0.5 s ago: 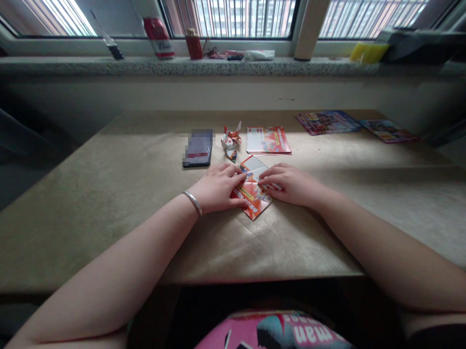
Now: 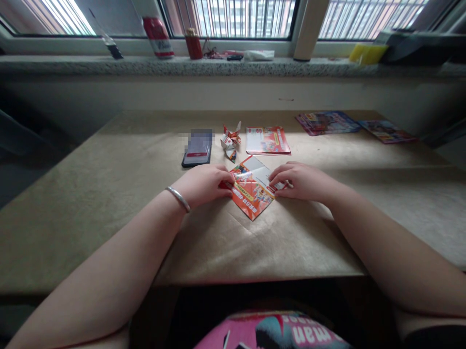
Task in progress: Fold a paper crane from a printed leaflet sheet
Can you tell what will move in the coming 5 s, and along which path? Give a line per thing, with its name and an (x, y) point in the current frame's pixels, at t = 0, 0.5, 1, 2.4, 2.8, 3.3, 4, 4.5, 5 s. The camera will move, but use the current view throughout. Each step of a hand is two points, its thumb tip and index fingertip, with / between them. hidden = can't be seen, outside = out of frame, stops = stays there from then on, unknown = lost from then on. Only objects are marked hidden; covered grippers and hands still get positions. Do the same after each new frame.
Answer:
folded printed leaflet sheet: (252, 187) (253, 187) (252, 185) (251, 167) (251, 176) (249, 176) (250, 172) stops
left hand: (234, 194)/(235, 187) (229, 191)/(228, 189) (234, 200)/(241, 185) (223, 173)/(225, 167) (239, 190)/(248, 189) (245, 208)/(256, 189) (245, 183)/(244, 186) (242, 177)/(232, 182) (241, 181)/(241, 178)
right hand: (275, 194)/(271, 190) (279, 193)/(278, 192) (282, 188)/(273, 191) (280, 178)/(278, 175) (277, 188)/(276, 189) (275, 190)/(273, 190) (276, 189)/(270, 190) (269, 186)/(262, 185) (268, 183)/(256, 184)

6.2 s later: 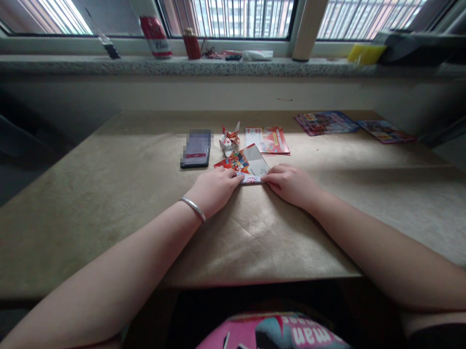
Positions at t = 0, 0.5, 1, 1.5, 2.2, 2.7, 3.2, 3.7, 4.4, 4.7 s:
left hand: (236, 184)/(243, 179) (238, 184)/(242, 180) (249, 190)/(250, 178) (250, 192)/(249, 179) (256, 196)/(258, 181) (255, 196)/(259, 179) stops
right hand: (268, 182)/(261, 183) (268, 182)/(261, 183) (268, 182)/(261, 184) (268, 182)/(261, 184) (276, 180)/(270, 183) (276, 180)/(268, 182) (280, 177)/(274, 178) (275, 183)/(268, 184) (284, 184)/(280, 186) (289, 183)/(284, 185)

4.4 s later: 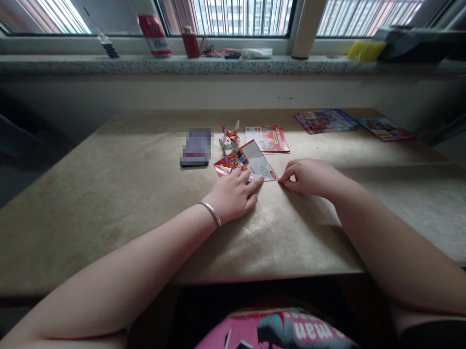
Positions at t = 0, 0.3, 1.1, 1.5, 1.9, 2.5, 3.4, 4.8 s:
left hand: (259, 195)/(262, 178) (259, 195)/(263, 178) (259, 196)/(265, 178) (246, 193)/(257, 182) (236, 188)/(240, 188) (225, 182)/(218, 191) (243, 178)/(240, 181) (238, 167)/(234, 168)
right hand: (284, 182)/(280, 184) (289, 181)/(284, 183) (272, 183)/(272, 187) (273, 183)/(269, 186) (274, 182)/(269, 186) (274, 183)/(270, 185) (263, 179)/(261, 181) (278, 166)/(278, 165)

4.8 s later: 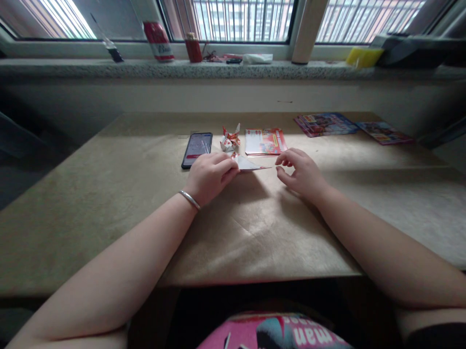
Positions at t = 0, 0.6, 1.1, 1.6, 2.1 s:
left hand: (239, 169)/(235, 170) (251, 178)/(250, 180) (238, 174)/(238, 176) (231, 169)/(232, 172) (223, 166)/(224, 168)
right hand: (278, 169)/(278, 168) (261, 179)/(260, 182) (268, 179)/(267, 183) (274, 178)/(274, 181) (278, 176)/(279, 178)

